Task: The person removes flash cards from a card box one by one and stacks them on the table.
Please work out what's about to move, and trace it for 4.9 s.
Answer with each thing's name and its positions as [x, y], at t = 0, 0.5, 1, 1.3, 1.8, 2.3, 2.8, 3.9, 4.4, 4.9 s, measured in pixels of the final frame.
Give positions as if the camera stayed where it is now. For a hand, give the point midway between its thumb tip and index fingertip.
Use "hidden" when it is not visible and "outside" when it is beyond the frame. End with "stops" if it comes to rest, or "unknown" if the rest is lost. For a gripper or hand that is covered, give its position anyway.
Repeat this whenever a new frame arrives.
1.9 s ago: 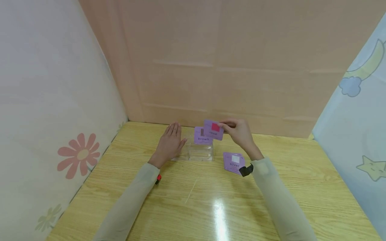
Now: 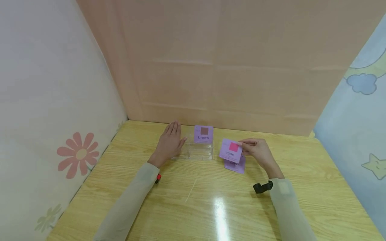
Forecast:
purple flash card labeled rose: [231, 151] [236, 155] [236, 159] [235, 160] [235, 161] stops
right hand: [243, 144] [248, 149] [247, 153] [246, 154] [244, 155] [244, 156] [245, 156] [248, 151] [245, 148] [244, 144]

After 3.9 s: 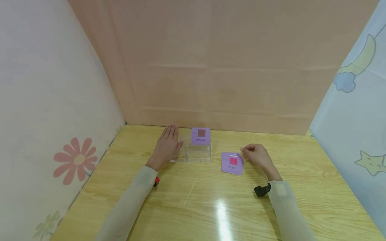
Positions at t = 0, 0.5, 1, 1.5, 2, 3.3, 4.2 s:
right hand: [246, 151] [242, 148] [241, 144] [237, 141] [233, 139] [222, 132] [212, 131]

